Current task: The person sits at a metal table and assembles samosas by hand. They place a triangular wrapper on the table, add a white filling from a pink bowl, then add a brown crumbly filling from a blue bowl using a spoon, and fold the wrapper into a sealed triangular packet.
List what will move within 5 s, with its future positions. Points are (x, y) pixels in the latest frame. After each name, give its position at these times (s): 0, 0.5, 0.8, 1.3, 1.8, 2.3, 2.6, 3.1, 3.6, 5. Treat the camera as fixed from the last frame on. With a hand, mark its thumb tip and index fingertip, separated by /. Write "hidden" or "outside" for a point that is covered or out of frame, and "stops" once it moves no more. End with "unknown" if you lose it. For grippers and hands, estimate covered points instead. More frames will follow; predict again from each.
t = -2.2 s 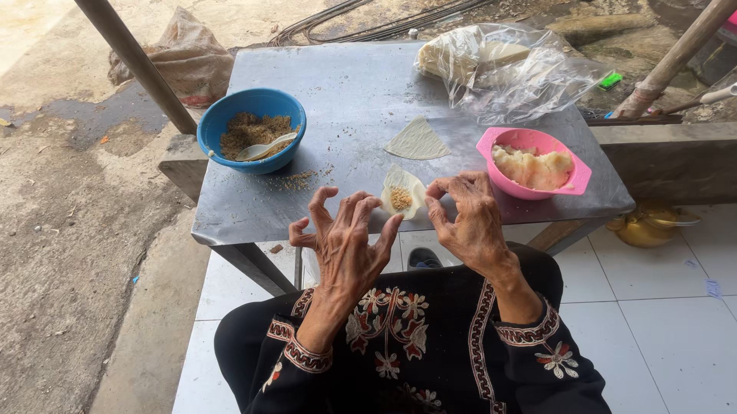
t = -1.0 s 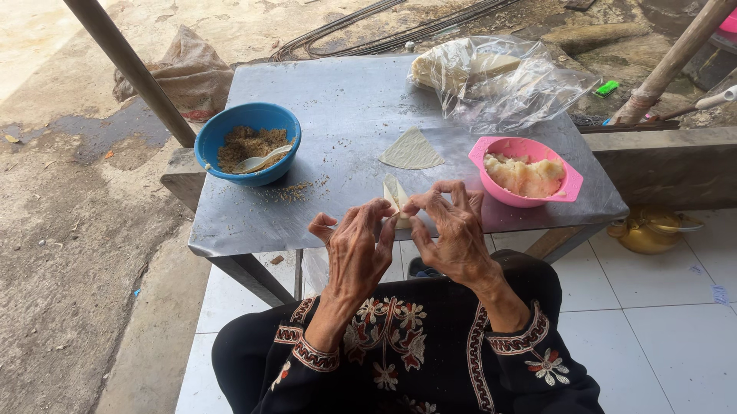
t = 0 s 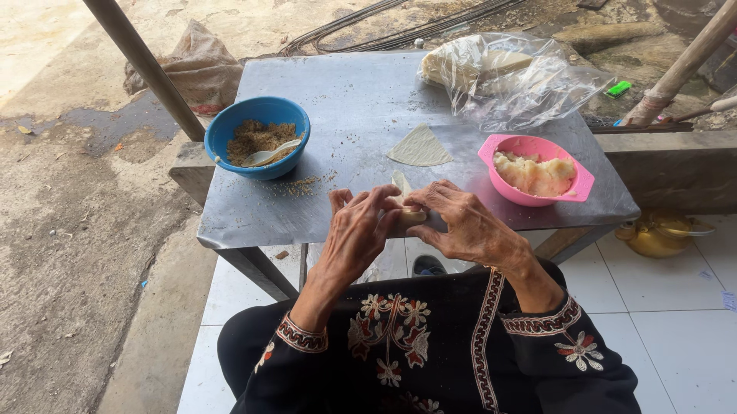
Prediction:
pale pastry wrapper with filling: (407, 206) (399, 195) (398, 194) (401, 196) (398, 190) (398, 191) (398, 187) (397, 185) (398, 185) (398, 173)
left hand: (396, 213)/(395, 191) (394, 213)/(386, 168) (394, 205)/(384, 164) (395, 204)/(393, 185) (394, 207)/(397, 199) (388, 206)/(393, 197) (392, 204)/(393, 195) (395, 203)/(396, 188) (393, 202)/(392, 188) (372, 199)/(385, 173)
right hand: (411, 234)/(406, 204) (407, 206)/(401, 201) (404, 202)/(404, 198) (403, 200)/(402, 193) (407, 211)/(399, 197) (406, 195)/(402, 191) (407, 207)/(400, 195) (404, 194)/(399, 182) (403, 194)/(403, 186) (421, 179)/(399, 151)

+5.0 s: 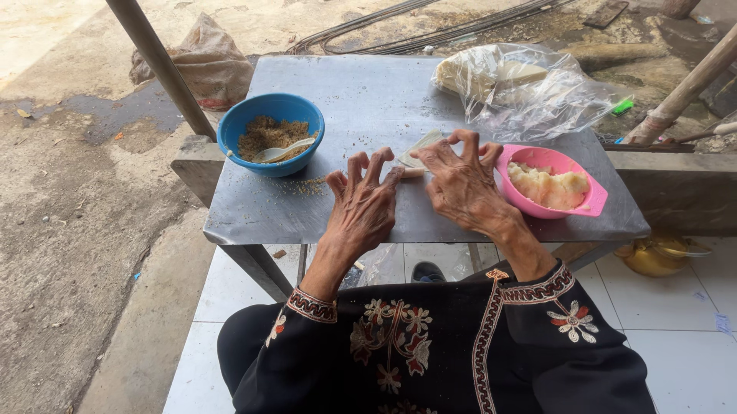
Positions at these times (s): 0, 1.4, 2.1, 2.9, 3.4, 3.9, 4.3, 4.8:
pale pastry wrapper with filling: (412, 174) (362, 260) hidden hidden hidden hidden hidden hidden
pale triangular pastry wrapper: (423, 147) (423, 147) (423, 147) (423, 147) (421, 154) (411, 168) (411, 204) (448, 196)
left hand: (384, 198)/(399, 173) (354, 240)/(358, 257) (358, 249)/(361, 253) (360, 244)/(353, 249) (375, 250)/(362, 246) (391, 262)/(384, 244) (410, 284)/(396, 264) (433, 252)/(413, 220)
right hand: (435, 182)/(415, 152) (425, 294)/(416, 285) (420, 296)/(412, 288) (457, 176)/(450, 169) (440, 165)/(448, 159) (432, 172)/(440, 165) (428, 224)/(432, 217) (541, 218)/(547, 196)

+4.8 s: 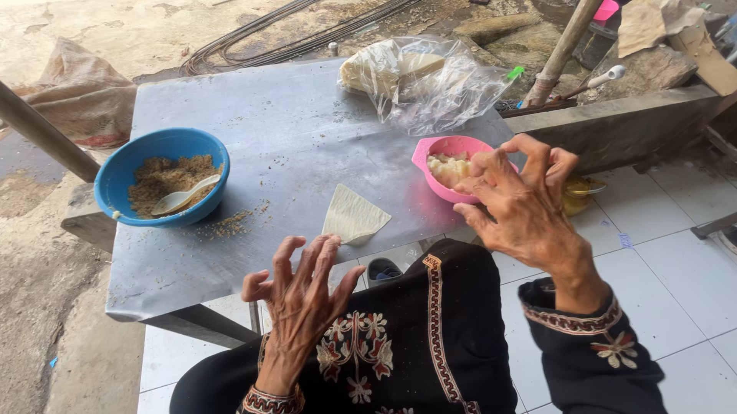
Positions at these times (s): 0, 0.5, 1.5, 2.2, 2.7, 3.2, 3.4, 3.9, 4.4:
pale triangular pastry wrapper: (352, 216) (354, 212) (343, 219) (341, 217) (336, 219) (345, 211) stops
white plastic spoon: (183, 197) (183, 197) (183, 197) (183, 197) (183, 197) (183, 197) (183, 197) (176, 193) (165, 176)
left hand: (360, 269)/(332, 241) (376, 266)/(355, 228) (356, 281)/(341, 245) (353, 281)/(336, 251) (333, 281)/(311, 265) (242, 256)/(186, 250) (183, 237)/(113, 235) (183, 233)/(135, 210) (181, 234)/(134, 212)
right hand: (451, 212)/(452, 192) (463, 218)/(470, 192) (357, 208)/(335, 190) (365, 222)/(341, 207) (349, 218)/(327, 210) (353, 181)/(331, 178) (362, 195)/(336, 191) (190, 195)/(204, 177) (173, 169)/(163, 159)

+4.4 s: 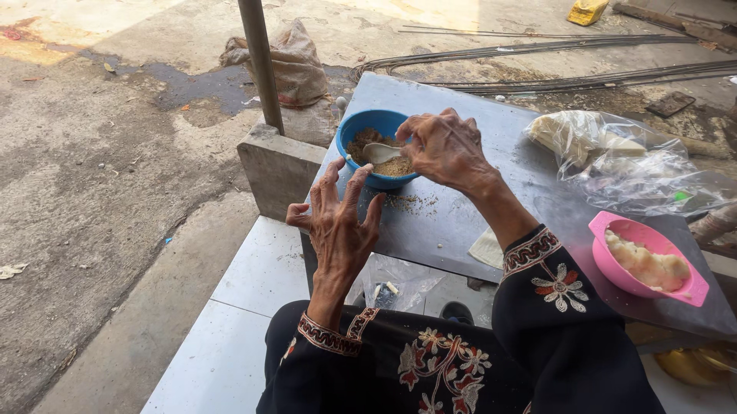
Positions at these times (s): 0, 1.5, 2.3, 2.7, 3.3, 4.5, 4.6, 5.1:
pale triangular pastry wrapper: (487, 248) (487, 248) (505, 255) (497, 250) stops
white plastic spoon: (386, 152) (543, 251) (537, 257) (494, 171) (404, 172) stops
left hand: (382, 200)/(368, 168) (486, 277)/(469, 255) (489, 274)/(478, 259) (482, 266)/(474, 252) (491, 274)/(483, 255) (497, 268)/(501, 250) (498, 269)/(504, 249) (498, 271)/(504, 256)
right hand: (403, 150)/(397, 140) (584, 258)/(581, 249) (587, 287)/(576, 270) (539, 190)/(544, 187) (531, 230)/(525, 213) (532, 272)/(544, 264) (530, 273)/(540, 265) (523, 275)/(537, 253)

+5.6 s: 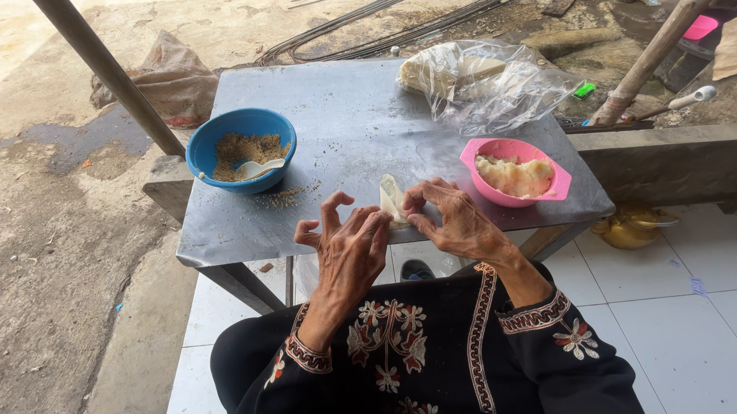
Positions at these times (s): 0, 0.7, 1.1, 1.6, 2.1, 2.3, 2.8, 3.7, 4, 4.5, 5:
pale triangular pastry wrapper: (393, 205) (391, 206) (388, 200) (386, 193) (387, 198) (389, 199) (389, 197) (389, 196) (389, 193) (387, 191) (386, 188)
left hand: (385, 229)/(389, 221) (385, 231)/(385, 227) (377, 221)/(380, 218) (383, 211)/(383, 209) (383, 205)/(385, 200) (380, 205)/(380, 200) (384, 216)/(381, 207) (388, 214)/(382, 208) (386, 213)/(383, 207) (385, 213)/(385, 204) (381, 207)/(385, 202)
right hand: (410, 222)/(408, 206) (408, 228)/(394, 209) (398, 232)/(388, 214) (400, 213)/(393, 209) (391, 204)/(390, 195) (394, 201)/(392, 193) (396, 197)/(395, 186) (402, 202)/(400, 192) (400, 202)/(402, 190) (396, 209)/(393, 200) (395, 200)/(390, 193)

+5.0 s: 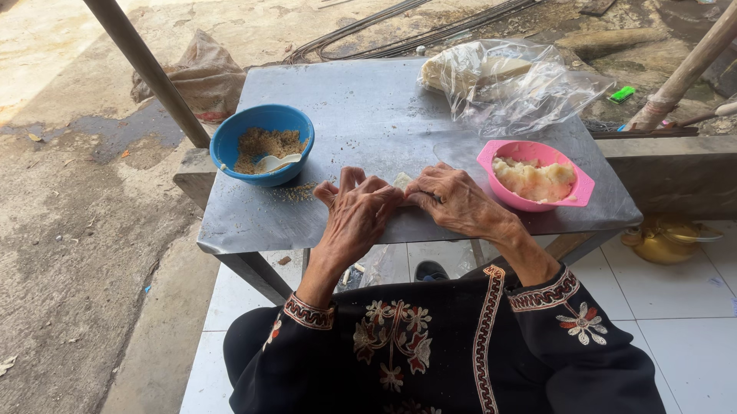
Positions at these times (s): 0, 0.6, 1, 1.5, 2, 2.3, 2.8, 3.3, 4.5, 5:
pale triangular pastry wrapper: (403, 187) (401, 191) (399, 186) (404, 186) (404, 187) (398, 186) (397, 182) (398, 172) (393, 288) (396, 280)
left hand: (398, 206)/(402, 201) (396, 207)/(400, 195) (392, 204)/(401, 192) (392, 199)/(399, 190) (385, 201)/(399, 189) (375, 207)/(395, 179) (377, 206)/(393, 178) (394, 186)/(392, 161) (389, 289)/(389, 280) (393, 283)/(396, 276)
right hand: (412, 200)/(407, 193) (412, 204)/(408, 195) (407, 198)/(402, 188) (410, 191)/(408, 189) (415, 189)/(402, 183) (419, 200)/(399, 182) (413, 200)/(398, 164) (429, 192)/(408, 165) (394, 296)/(397, 278) (404, 281)/(404, 278)

